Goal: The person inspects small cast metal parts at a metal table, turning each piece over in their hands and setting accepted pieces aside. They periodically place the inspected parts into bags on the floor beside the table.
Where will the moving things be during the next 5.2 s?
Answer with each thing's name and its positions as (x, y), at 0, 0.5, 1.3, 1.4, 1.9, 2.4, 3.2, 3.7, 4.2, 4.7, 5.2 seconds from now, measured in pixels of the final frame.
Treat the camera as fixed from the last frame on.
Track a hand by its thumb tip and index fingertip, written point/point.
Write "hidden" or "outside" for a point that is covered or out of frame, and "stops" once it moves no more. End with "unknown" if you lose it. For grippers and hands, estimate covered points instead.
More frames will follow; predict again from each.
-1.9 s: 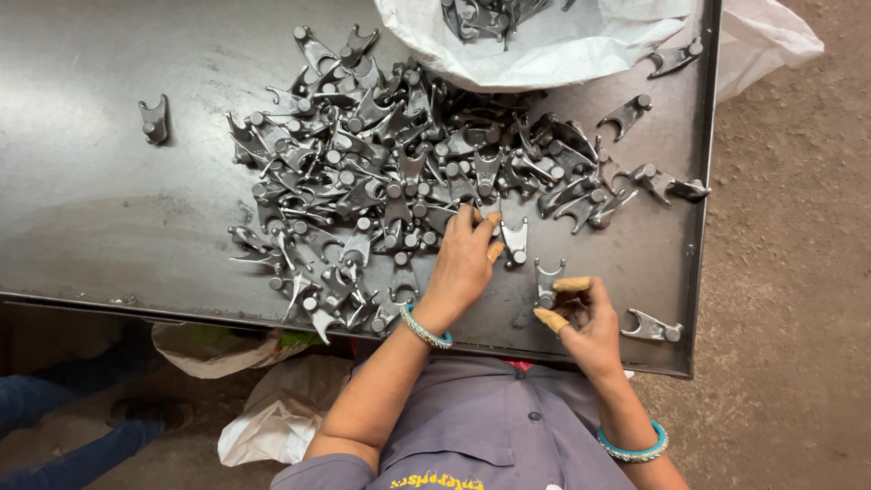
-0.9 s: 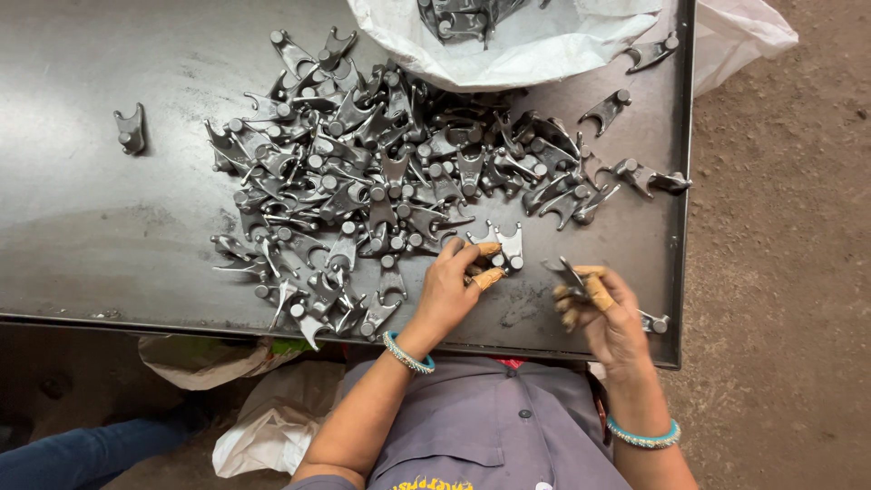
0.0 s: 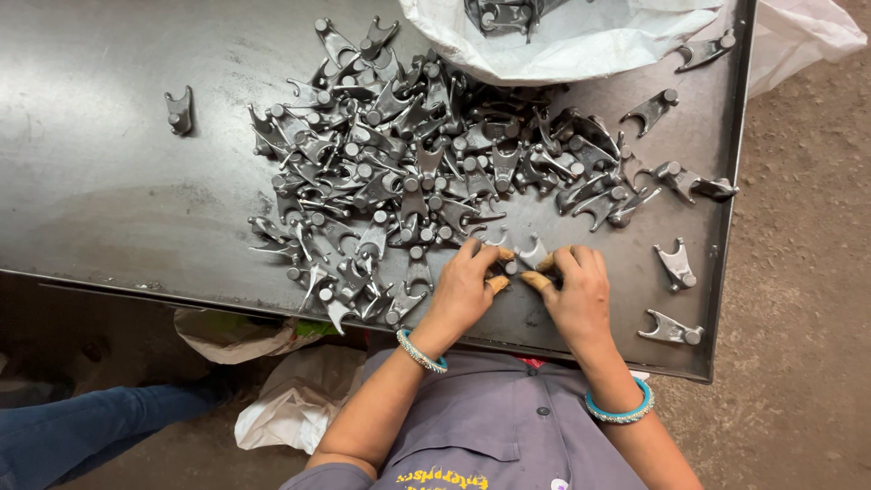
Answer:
metal shift fork: (533, 256) (575, 279) (555, 278) (548, 258) hidden hidden hidden hidden hidden hidden hidden
metal shift fork: (499, 253) (541, 252) (534, 255) (533, 255) (529, 257) (556, 277) (565, 281) (563, 280) hidden hidden hidden
metal shift fork: hidden hidden hidden hidden hidden hidden hidden hidden (573, 202) (579, 247) (586, 277)
left hand: (493, 279)/(501, 255) (522, 277)/(525, 251) (557, 261)/(544, 256) (547, 237)/(534, 233) (529, 208)/(531, 177) (534, 257)/(545, 243) (535, 259)/(535, 261) (548, 264)/(542, 262) (562, 145)/(560, 119) (541, 209)/(559, 175) (538, 273)/(545, 230)
right hand: (530, 278)/(547, 262) (590, 288)/(591, 273) (576, 283)/(572, 270) (567, 282)/(571, 267) (523, 275)/(546, 261) (563, 291)/(576, 270) (598, 276)/(567, 274) (591, 269)/(566, 279) (547, 219)/(571, 185) (567, 272)/(588, 258) (618, 287)/(598, 273)

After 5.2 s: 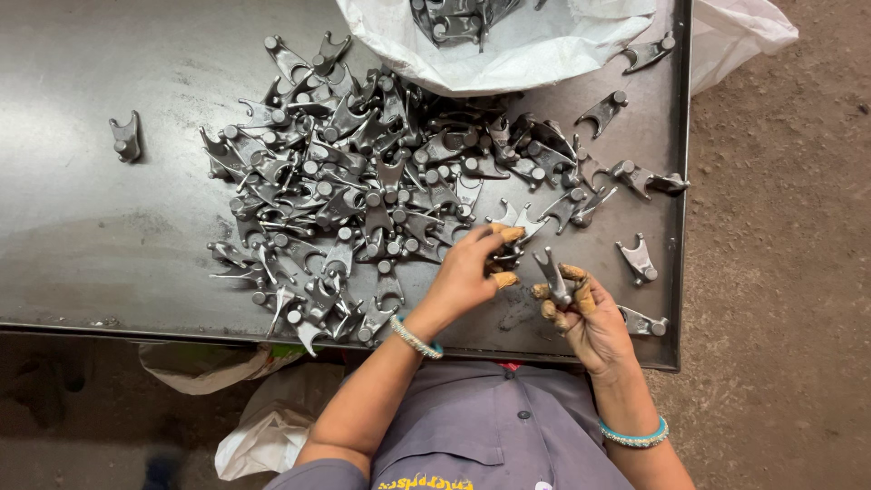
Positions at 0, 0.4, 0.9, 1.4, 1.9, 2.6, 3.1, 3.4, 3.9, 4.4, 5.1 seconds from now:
metal shift fork: (641, 323) (641, 323) (641, 323) (641, 323) (641, 323) (641, 323) (641, 323) (641, 323) (641, 323) (635, 328) (580, 272)
metal shift fork: (554, 278) (559, 278) (512, 283) hidden hidden hidden hidden hidden hidden hidden hidden
metal shift fork: (525, 227) (505, 225) (505, 225) (498, 248) (529, 275) (541, 279) (538, 281) (534, 282) (516, 297) (486, 296) (391, 273)
left hand: (507, 278)/(511, 235) (495, 278)/(489, 237) (497, 287)/(493, 272) (484, 195)/(480, 164) (477, 272)/(472, 245) (510, 294)/(508, 266) (495, 274)/(504, 259) (497, 278)/(503, 262) (494, 292)/(493, 289) (465, 292)/(464, 289) (380, 273)/(378, 271)
right hand: (584, 285)/(566, 273) (583, 280)/(563, 278) (532, 282)/(518, 272) (495, 283)/(508, 256) (533, 294)/(549, 274) (576, 279)/(552, 277) (533, 302)/(565, 282) (530, 301)/(567, 281) (519, 322)/(543, 298) (628, 347)/(646, 313) (575, 289)/(598, 263)

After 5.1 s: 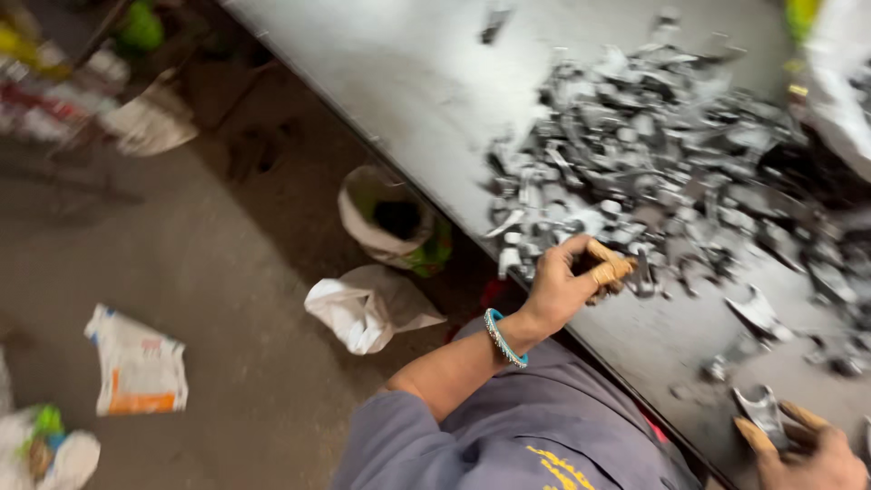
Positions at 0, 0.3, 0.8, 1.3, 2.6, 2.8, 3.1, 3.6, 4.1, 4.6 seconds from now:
metal shift fork: (762, 412) (762, 396) (761, 393) (655, 313) hidden hidden hidden hidden hidden hidden
metal shift fork: (629, 272) (382, 171) hidden hidden hidden hidden hidden hidden hidden hidden
metal shift fork: (732, 359) (732, 359) (732, 359) (732, 359) (732, 359) (732, 359) (732, 359) (673, 340) (716, 363) (721, 373)
left hand: (616, 264)/(614, 261) (381, 181)/(376, 186) (422, 170)/(415, 167) (632, 310)/(626, 302) (539, 107)/(527, 86) (577, 178)/(574, 135) (630, 285)/(666, 229) (653, 301)/(697, 236) (659, 305)/(692, 255) (676, 352)/(708, 312)
right hand: (741, 422)/(790, 421) (728, 382)/(775, 376) (735, 373)/(787, 366) (636, 332)/(678, 304) (667, 316)/(678, 298) (683, 329)/(708, 313) (700, 346)/(750, 331) (654, 355)/(689, 356) (716, 384)/(737, 377) (751, 394)/(724, 373)

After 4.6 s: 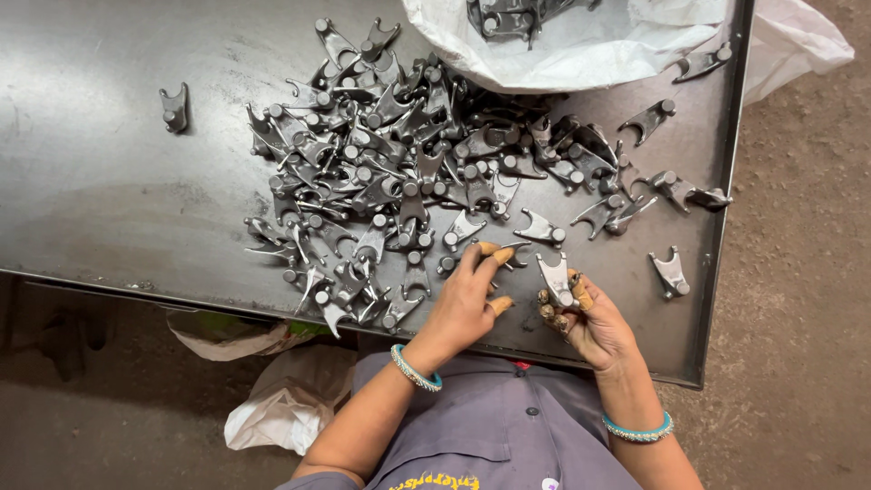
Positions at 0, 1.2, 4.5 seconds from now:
metal shift fork: (555, 279) (533, 289) hidden
left hand: (505, 296)/(506, 250) (514, 290)/(512, 271) (243, 470)/(241, 477)
right hand: (580, 282)/(559, 275) (556, 295)/(544, 284) (344, 296)/(301, 258)

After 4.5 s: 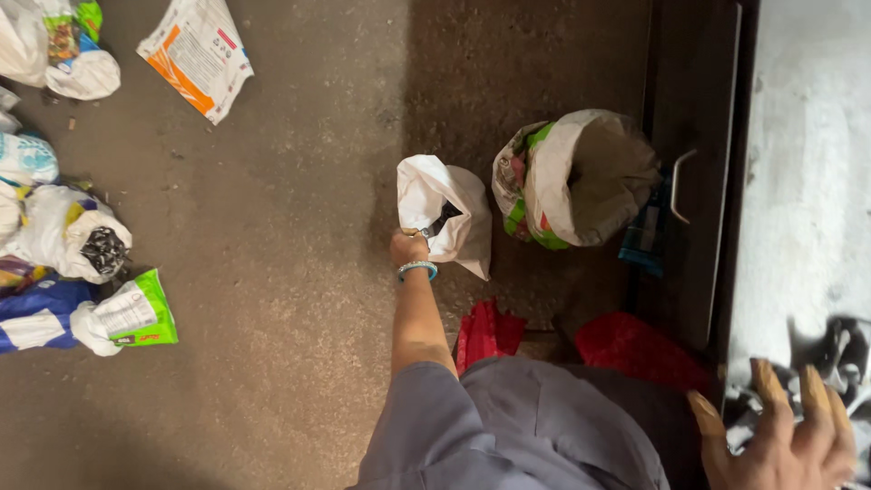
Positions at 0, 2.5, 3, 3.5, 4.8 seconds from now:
small white sack: (441, 212) (463, 188) (468, 187) (465, 197) (489, 239)
left hand: (419, 223)/(412, 222) (493, 150)/(476, 162) (471, 217)/(481, 181) (475, 233)/(474, 238) outside

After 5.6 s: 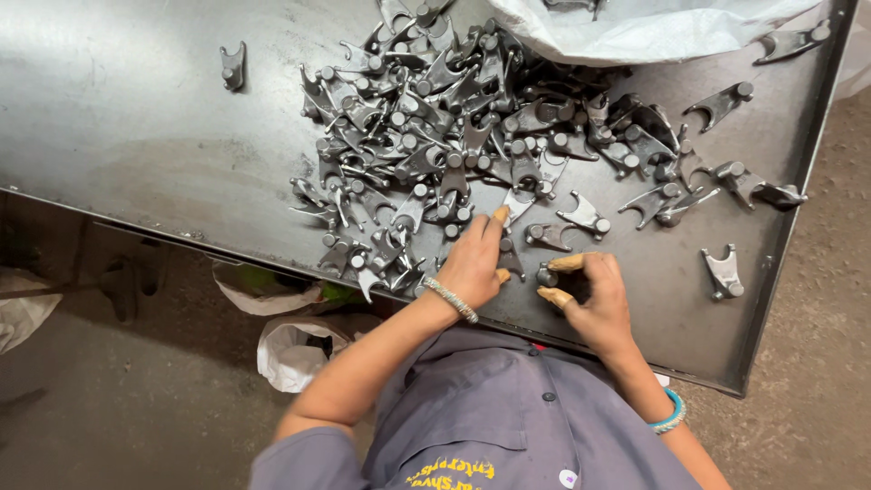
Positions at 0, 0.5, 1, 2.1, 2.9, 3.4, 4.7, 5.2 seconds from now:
metal shift fork: (584, 215) (584, 215) (584, 215) (584, 215) (584, 215) (584, 215) (590, 212) (552, 260)
metal shift fork: (558, 279) (555, 286) (551, 270) (259, 246) hidden hidden hidden hidden
metal shift fork: (548, 237) (548, 237) (548, 237) (549, 230) (567, 247) (556, 272) hidden hidden
left hand: (501, 271)/(503, 211) (530, 301)/(526, 258) (528, 284)/(526, 270) (254, 256)/(250, 265) (234, 236)/(215, 234) (521, 263)/(523, 252) (548, 151)/(547, 122) (530, 253)/(532, 231)
right hand: (542, 292)/(557, 266) (582, 287)/(579, 255) (574, 275)/(566, 266) (550, 258)/(545, 224) (560, 261)/(570, 230) (579, 281)/(585, 240) (584, 236)/(610, 205) (565, 280)/(587, 255)

